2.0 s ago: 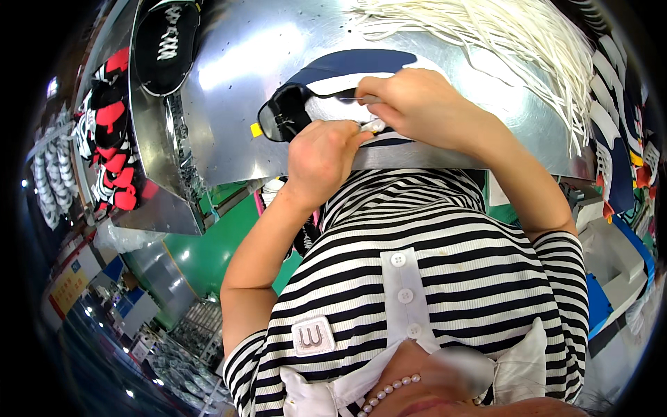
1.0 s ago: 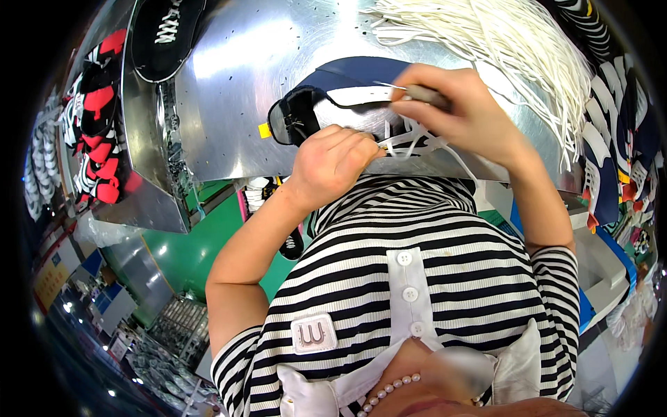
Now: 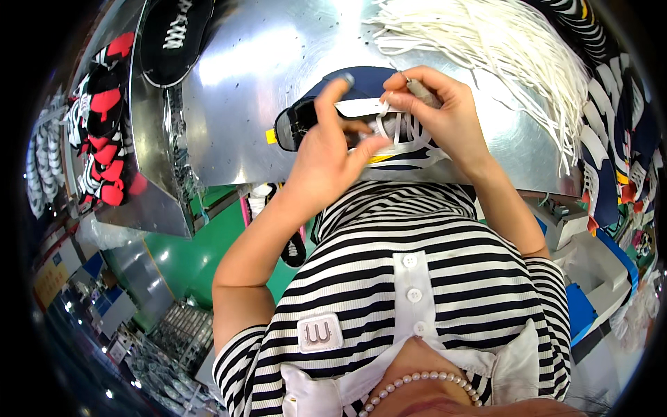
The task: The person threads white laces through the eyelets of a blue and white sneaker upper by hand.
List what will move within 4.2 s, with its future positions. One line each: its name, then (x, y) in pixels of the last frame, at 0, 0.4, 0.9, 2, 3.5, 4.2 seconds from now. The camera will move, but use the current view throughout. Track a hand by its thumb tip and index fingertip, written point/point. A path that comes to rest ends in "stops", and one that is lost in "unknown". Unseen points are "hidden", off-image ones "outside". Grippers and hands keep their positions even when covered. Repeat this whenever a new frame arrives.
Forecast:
blue and white sneaker upper: (367, 117) (355, 122) (357, 120) (370, 88) (361, 80) (372, 84)
lacing hook tool: (419, 90) (405, 98) (391, 116) (422, 138) (429, 65) (413, 112)
white shoelace: (388, 123) (387, 129) (380, 132) (400, 104) (403, 78) (412, 87)
left hand: (383, 136)/(342, 90) (367, 118)/(345, 91) (367, 120)/(349, 88) (381, 112)/(374, 94) (395, 104)/(377, 86) (399, 111)/(382, 98)
right hand: (391, 92)/(388, 85) (386, 109)/(391, 88) (391, 121)/(402, 110) (423, 146)/(426, 138) (406, 61)/(412, 50) (415, 109)/(420, 105)

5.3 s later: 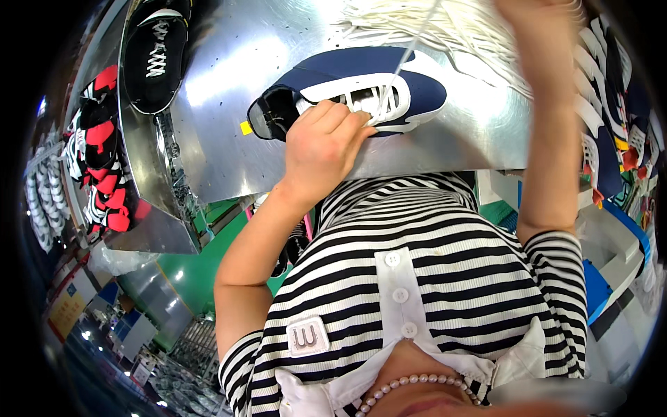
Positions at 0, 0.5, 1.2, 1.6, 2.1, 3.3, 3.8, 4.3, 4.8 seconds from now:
blue and white sneaker upper: (351, 94) (327, 103) (320, 103) (323, 103) (324, 98) (327, 95) (323, 95) (327, 95) (332, 101)
lacing hook tool: hidden (371, 52) (366, 71) (360, 89) (381, 66) (416, 112) (365, 90) (367, 116) hidden
white shoelace: (390, 92) (349, 96) (357, 98) (358, 107) (358, 95) (351, 101) (336, 85) (350, 90) (355, 92)
left hand: (369, 128)/(364, 117) (329, 83)/(310, 71) (346, 91)/(317, 74) (339, 99)/(320, 79) (335, 92)/(314, 68) (325, 136)/(305, 96) (344, 117)/(323, 105) (346, 118)/(326, 105) (343, 128)/(337, 110)
right hand: outside (348, 71)/(350, 77) (362, 76)/(362, 65) (361, 86)/(364, 72) (367, 76)/(367, 68) (392, 120)/(387, 116) (337, 97)/(339, 101) (364, 121)/(371, 118) (389, 108)/(393, 103)

